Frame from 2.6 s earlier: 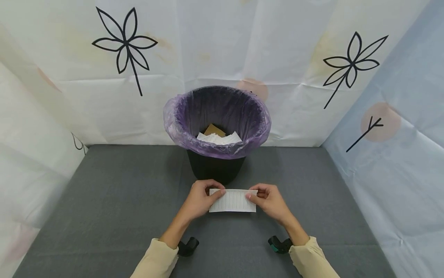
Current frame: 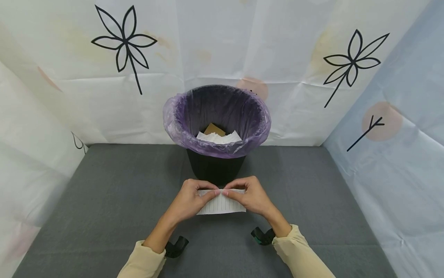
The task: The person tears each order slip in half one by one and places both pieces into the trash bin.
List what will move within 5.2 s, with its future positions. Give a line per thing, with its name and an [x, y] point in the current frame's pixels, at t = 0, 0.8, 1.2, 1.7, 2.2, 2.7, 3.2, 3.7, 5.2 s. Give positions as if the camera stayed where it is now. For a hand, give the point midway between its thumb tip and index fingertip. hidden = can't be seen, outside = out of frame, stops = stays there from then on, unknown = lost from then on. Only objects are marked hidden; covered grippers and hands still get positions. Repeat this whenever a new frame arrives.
white lined order slip: [221, 202] [219, 202] [218, 202] [217, 201] [219, 201] [218, 200] [219, 194] [219, 195] [199, 186]
left hand: [219, 194] [217, 190] [216, 190] [217, 190] [219, 191] [218, 188] [216, 187] [214, 187] [201, 176]
right hand: [222, 194] [221, 191] [220, 191] [219, 190] [221, 192] [221, 190] [224, 188] [225, 187] [231, 185]

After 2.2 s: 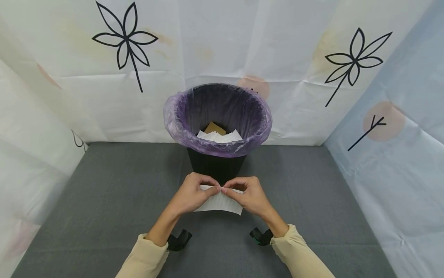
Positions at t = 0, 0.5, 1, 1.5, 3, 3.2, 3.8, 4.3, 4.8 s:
white lined order slip: [219, 200] [218, 199] [219, 193] [220, 194] [199, 185] [198, 186] [198, 187] [193, 176] [192, 163]
torn half of white lined order slip: hidden hidden hidden hidden [232, 190] [236, 190] [245, 190] [254, 180] [260, 168]
left hand: [219, 190] [218, 187] [216, 186] [214, 186] [201, 175] [201, 177] [202, 179] [198, 168] [199, 154]
right hand: [221, 191] [221, 189] [224, 187] [225, 186] [232, 184] [235, 184] [243, 182] [251, 174] [258, 159]

